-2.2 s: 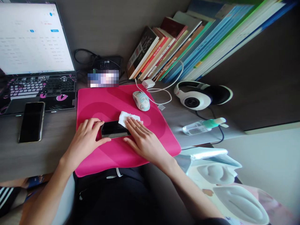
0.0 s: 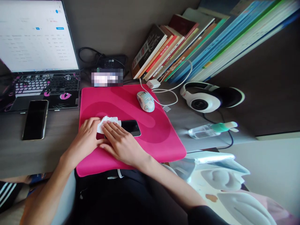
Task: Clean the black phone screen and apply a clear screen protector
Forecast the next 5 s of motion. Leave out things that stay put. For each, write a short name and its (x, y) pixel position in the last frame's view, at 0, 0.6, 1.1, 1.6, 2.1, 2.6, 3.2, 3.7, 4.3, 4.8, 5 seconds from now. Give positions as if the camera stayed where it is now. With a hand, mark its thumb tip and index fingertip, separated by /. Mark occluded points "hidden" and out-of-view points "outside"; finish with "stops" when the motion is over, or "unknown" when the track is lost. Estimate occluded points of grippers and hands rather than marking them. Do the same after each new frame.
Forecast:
white cleaning wipe: (108, 124) (129, 131) (136, 128) (140, 128) (161, 121) stops
left hand: (102, 137)/(104, 122) (108, 139)/(107, 123) (108, 138)/(107, 122) (109, 138)/(106, 121) (111, 137)/(111, 119) (109, 135)/(114, 125) stops
right hand: (99, 146)/(101, 129) (139, 141)/(123, 135) (144, 135)/(131, 130) (148, 132)/(139, 130) (136, 126)/(129, 114) (128, 133)/(123, 120) stops

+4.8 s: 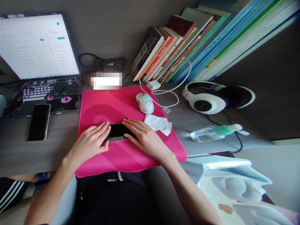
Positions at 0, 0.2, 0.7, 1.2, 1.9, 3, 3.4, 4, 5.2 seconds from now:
left hand: (105, 139)/(113, 128) (105, 139)/(112, 128) (105, 139)/(113, 128) (104, 139)/(111, 128) (104, 139)/(111, 128) (109, 141)/(114, 128) (110, 143)/(114, 126) (109, 142)/(105, 125) (109, 141)/(104, 126)
right hand: (125, 135)/(120, 123) (125, 135)/(120, 123) (125, 135)/(120, 122) (126, 135)/(120, 123) (125, 134)/(120, 123) (126, 139)/(126, 120) (127, 138)/(127, 119) (127, 139)/(126, 120) (127, 140)/(124, 124)

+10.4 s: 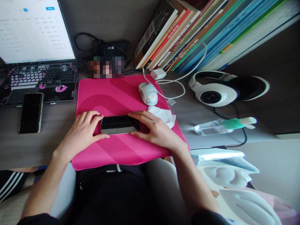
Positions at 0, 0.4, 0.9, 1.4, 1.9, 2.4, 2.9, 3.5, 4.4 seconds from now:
white cleaning wipe: (163, 116) (163, 116) (163, 116) (163, 116) (163, 116) (163, 116) (151, 109) (131, 115) (127, 124)
right hand: (132, 132)/(126, 115) (132, 132)/(125, 115) (131, 132)/(125, 115) (131, 132)/(125, 115) (130, 132)/(125, 115) (137, 128)/(132, 109) (155, 114)/(149, 111) (126, 129)/(125, 116) (115, 140)/(119, 124)

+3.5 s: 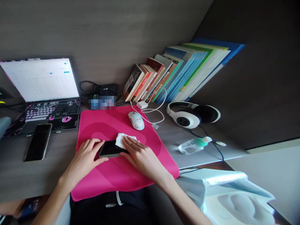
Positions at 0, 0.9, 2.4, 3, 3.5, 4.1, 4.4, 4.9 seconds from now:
white cleaning wipe: (125, 141) (122, 148) (114, 151) (107, 151) (104, 148) (104, 152) (116, 155) (122, 143)
right hand: (123, 153)/(121, 141) (114, 164)/(116, 148) (107, 173)/(110, 153) (101, 171)/(104, 151) (95, 169)/(99, 150) (102, 168)/(98, 159) (117, 166)/(113, 156) (116, 156)/(118, 142)

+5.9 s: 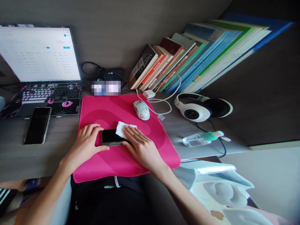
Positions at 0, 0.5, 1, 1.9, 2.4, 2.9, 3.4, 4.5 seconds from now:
white cleaning wipe: (126, 130) (128, 133) (130, 138) (113, 142) (105, 138) (108, 132) (127, 132) (131, 140)
left hand: (107, 147)/(104, 129) (108, 146)/(106, 129) (107, 146)/(105, 129) (100, 143)/(105, 130) (101, 142)/(106, 130) (105, 144)/(105, 127) (108, 146)/(107, 127) (110, 146)/(107, 130)
right hand: (124, 142)/(122, 129) (130, 145)/(124, 134) (137, 146)/(127, 140) (112, 155)/(108, 144) (103, 152)/(99, 139) (108, 145)/(104, 133) (127, 144)/(122, 130) (137, 149)/(128, 142)

